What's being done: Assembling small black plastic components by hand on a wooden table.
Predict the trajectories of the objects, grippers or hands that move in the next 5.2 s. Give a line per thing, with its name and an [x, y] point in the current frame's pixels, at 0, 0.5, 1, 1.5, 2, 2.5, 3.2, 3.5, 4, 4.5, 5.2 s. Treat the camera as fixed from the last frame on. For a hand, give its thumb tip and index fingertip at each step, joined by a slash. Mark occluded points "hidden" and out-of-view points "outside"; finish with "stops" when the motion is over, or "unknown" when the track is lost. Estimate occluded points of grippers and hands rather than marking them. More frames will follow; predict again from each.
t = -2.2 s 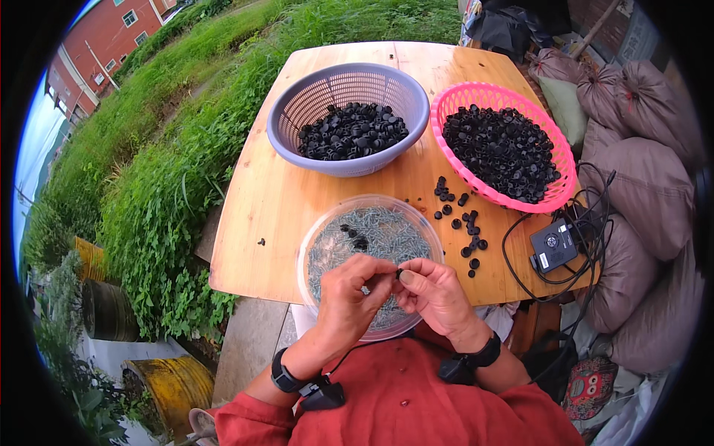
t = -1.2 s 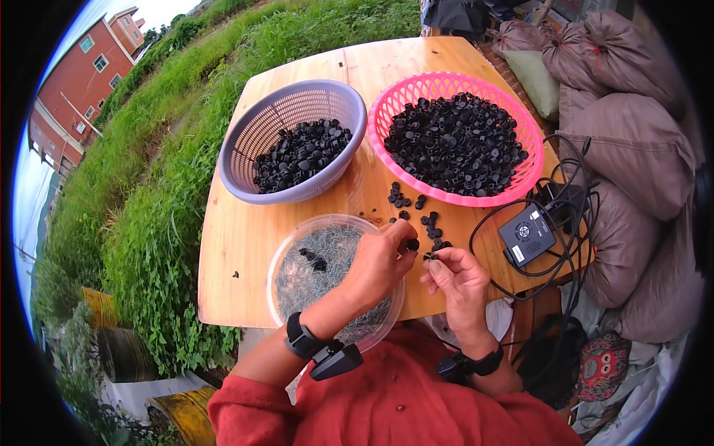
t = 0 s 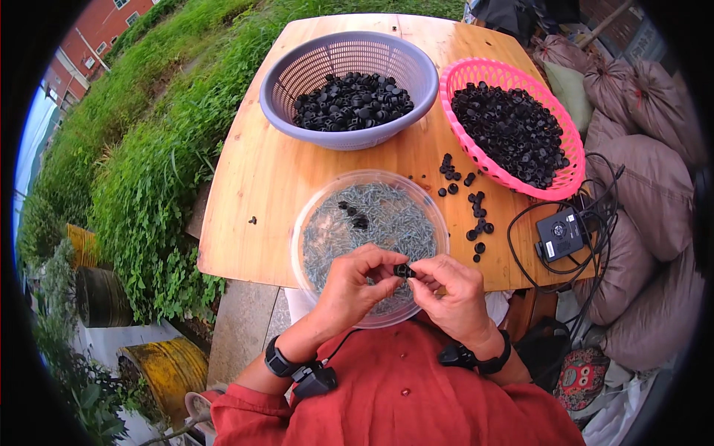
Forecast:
small black plastic plug: [411, 272] [412, 276] [412, 279] [407, 280] [407, 280] [403, 282] [396, 287] [389, 279] hidden hidden hidden
round black plastic cap: [402, 270] [403, 275] [404, 278] [404, 280] [404, 280] [402, 282] [395, 287] [388, 279] hidden hidden hidden
left hand: [396, 281]/[402, 260] [401, 287]/[408, 268] [399, 288]/[411, 270] [399, 290]/[412, 271] [399, 283]/[409, 268] [395, 286]/[405, 270] [387, 287]/[397, 273] [381, 281]/[390, 267] [344, 112]/[330, 100] [344, 266]/[341, 247] [350, 228]/[349, 228]
right hand: [416, 279]/[417, 267] [420, 282]/[419, 269] [424, 284]/[420, 272] [416, 287]/[415, 274] [414, 283]/[412, 274] [410, 281]/[411, 274] [401, 282]/[404, 271] [392, 278]/[389, 267] [458, 209]/[444, 192] [447, 198]/[441, 192] [481, 215]/[475, 210]

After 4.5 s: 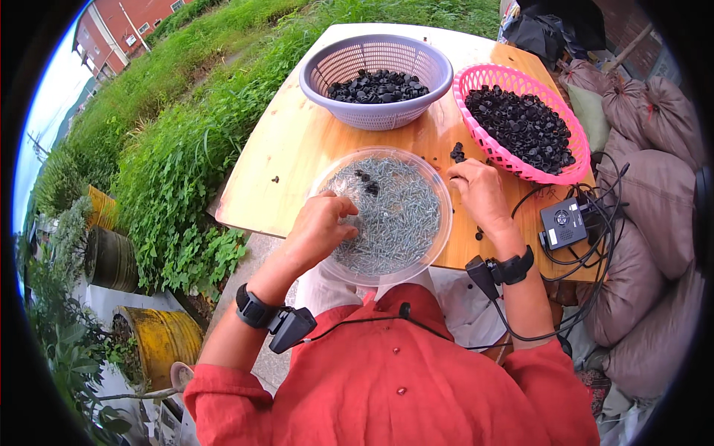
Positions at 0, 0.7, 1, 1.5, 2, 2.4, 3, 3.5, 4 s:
left hand: [352, 230]/[352, 212] [363, 193]/[362, 195] [362, 179]/[363, 182] [369, 191]/[370, 189] [370, 200]/[365, 195] [337, 208]/[335, 204] [391, 214]/[394, 211] [395, 215]/[398, 210] [403, 211]/[408, 199]
right hand: [456, 181]/[451, 176] [484, 189]/[479, 186] [483, 195]/[478, 191] [433, 214]/[429, 205] [409, 204]/[408, 197] [424, 222]/[422, 216] [417, 209]/[409, 200] stops

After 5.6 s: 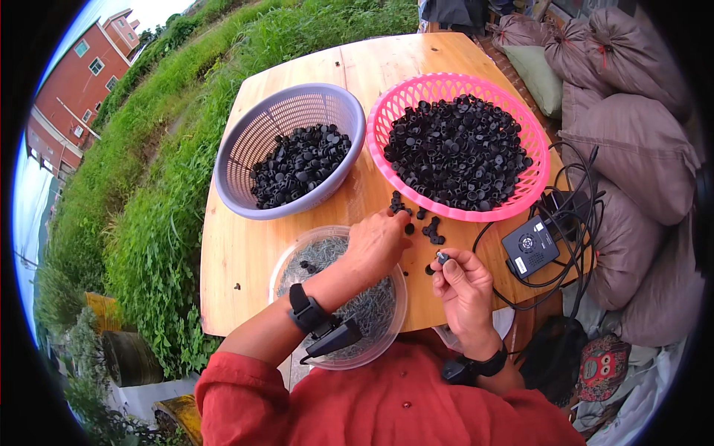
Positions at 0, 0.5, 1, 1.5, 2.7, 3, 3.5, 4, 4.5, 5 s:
small black plastic plug: [442, 258] [418, 271] [373, 299] [364, 304] [356, 314] [351, 314] [348, 320] [343, 317] hidden hidden
round black plastic cap: hidden [396, 262] [365, 299] [361, 305] [354, 315] [349, 314] [346, 320] [342, 317] hidden hidden
left hand: [405, 239]/[404, 223] [394, 274]/[397, 257] [366, 310]/[364, 291] [356, 312]/[360, 295] [349, 320]/[353, 308] [346, 319]/[346, 306] [342, 325]/[342, 311] [340, 323]/[340, 307] [269, 209]/[269, 190] [287, 295]/[282, 275]
right hand: [450, 262]/[446, 252] [419, 278]/[421, 266] [377, 305]/[378, 294] [373, 310]/[368, 303] [362, 314]/[362, 305] [353, 316]/[346, 300] [347, 326]/[341, 309] [348, 324]/[341, 302] [440, 244]/[438, 221] [412, 232]/[400, 207]

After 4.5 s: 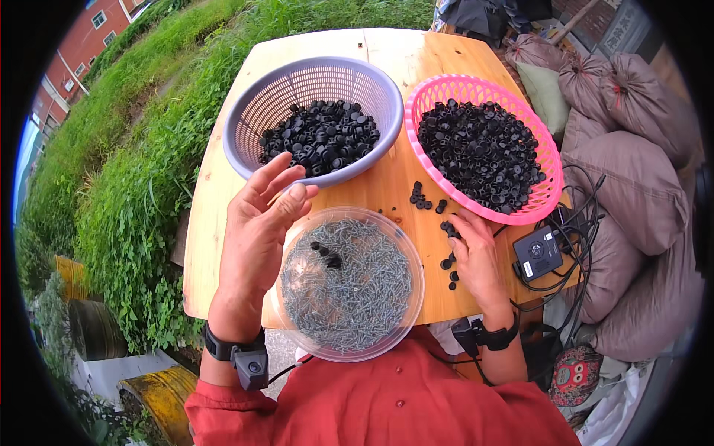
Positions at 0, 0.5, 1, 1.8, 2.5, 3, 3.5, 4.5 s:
small black plastic plug: hidden hidden [427, 222] [397, 263] [378, 290] [375, 296] [377, 298] hidden
left hand: [297, 181]/[294, 159] [286, 279]/[283, 256] [314, 270]/[316, 251] [337, 283]/[334, 276] [363, 292]/[365, 285] [363, 302]/[362, 296] [363, 302]/[363, 300] [385, 306]/[388, 298]
right hand: [454, 241]/[455, 218] [425, 226]/[418, 199] [436, 234]/[428, 228] [400, 269]/[393, 255] [380, 298]/[375, 285] [378, 302]/[376, 289] [379, 303]/[375, 290] [395, 299]/[390, 294]

